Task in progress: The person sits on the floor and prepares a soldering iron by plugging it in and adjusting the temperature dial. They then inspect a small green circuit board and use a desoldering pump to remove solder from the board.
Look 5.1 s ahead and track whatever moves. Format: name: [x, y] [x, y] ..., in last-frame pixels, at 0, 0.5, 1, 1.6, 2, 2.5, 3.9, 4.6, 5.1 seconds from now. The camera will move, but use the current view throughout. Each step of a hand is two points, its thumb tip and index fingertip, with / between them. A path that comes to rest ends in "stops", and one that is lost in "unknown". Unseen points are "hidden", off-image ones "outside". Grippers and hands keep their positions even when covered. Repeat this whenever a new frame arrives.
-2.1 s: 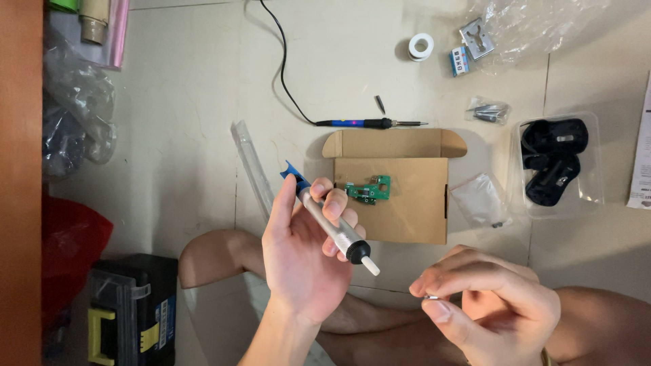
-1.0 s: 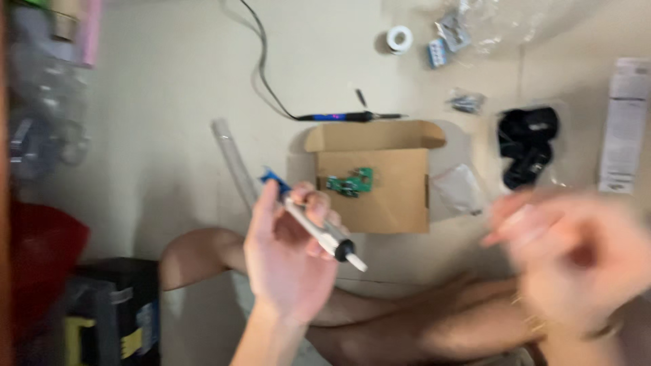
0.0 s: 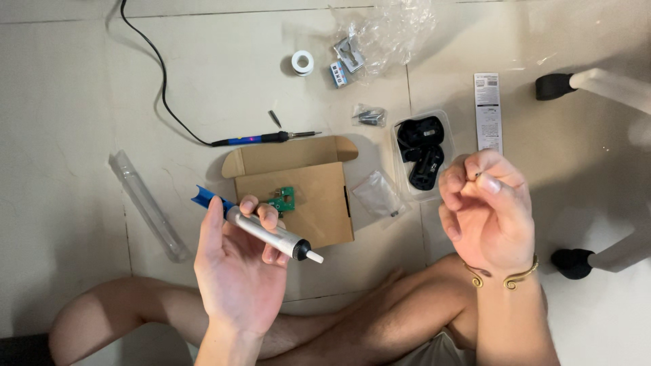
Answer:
silver and blue desoldering pump: [254, 225] [254, 225] [250, 225] [250, 224] [250, 225] [249, 227] [236, 226] [194, 200] [188, 185]
tiny metal piece: [478, 176] [492, 179] [501, 187] [495, 181] [497, 185] [508, 195] [482, 137] hidden hidden
left hand: [213, 204]/[247, 216] [211, 205]/[245, 216] [209, 204]/[243, 215] [208, 204]/[242, 215] [207, 204]/[243, 216] [208, 206]/[242, 217] [196, 210]/[232, 217] [160, 187]/[193, 195] [161, 175]/[189, 183]
right hand: [488, 178]/[473, 181] [502, 183]/[485, 190] [514, 194]/[496, 203] [507, 187]/[488, 193] [509, 193]/[492, 198] [519, 202]/[501, 212] [482, 143]/[484, 137] [362, 161]/[365, 155] [319, 156]/[323, 151]

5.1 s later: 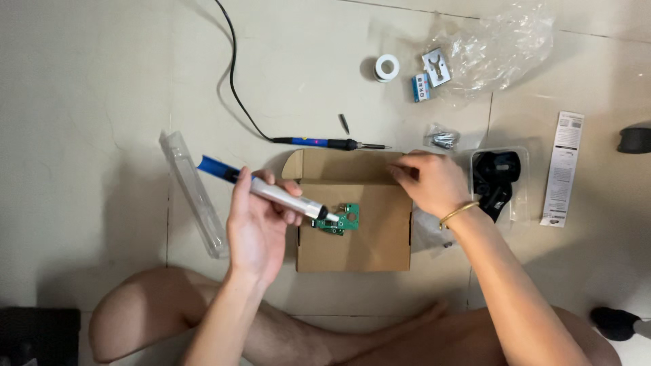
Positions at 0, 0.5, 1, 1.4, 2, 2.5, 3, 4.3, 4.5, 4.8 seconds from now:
silver and blue desoldering pump: [267, 189] [334, 197] [355, 224] [395, 257] [374, 248] [327, 200] [326, 172] [361, 182] stops
left hand: [242, 174]/[268, 186] [322, 181]/[345, 193] [351, 214]/[372, 221] [409, 270]/[408, 258] [383, 258]/[369, 238] [345, 212]/[345, 210] [346, 173]/[340, 173] [377, 185]/[356, 173] [376, 183]/[356, 173] [374, 183]/[352, 177]
right hand: [392, 172]/[396, 166] [430, 238]/[411, 228] [477, 231]/[436, 223] [467, 244]/[419, 220] [407, 234]/[379, 233] [410, 213]/[393, 195] [350, 224]/[360, 195] [345, 219]/[355, 204] stops

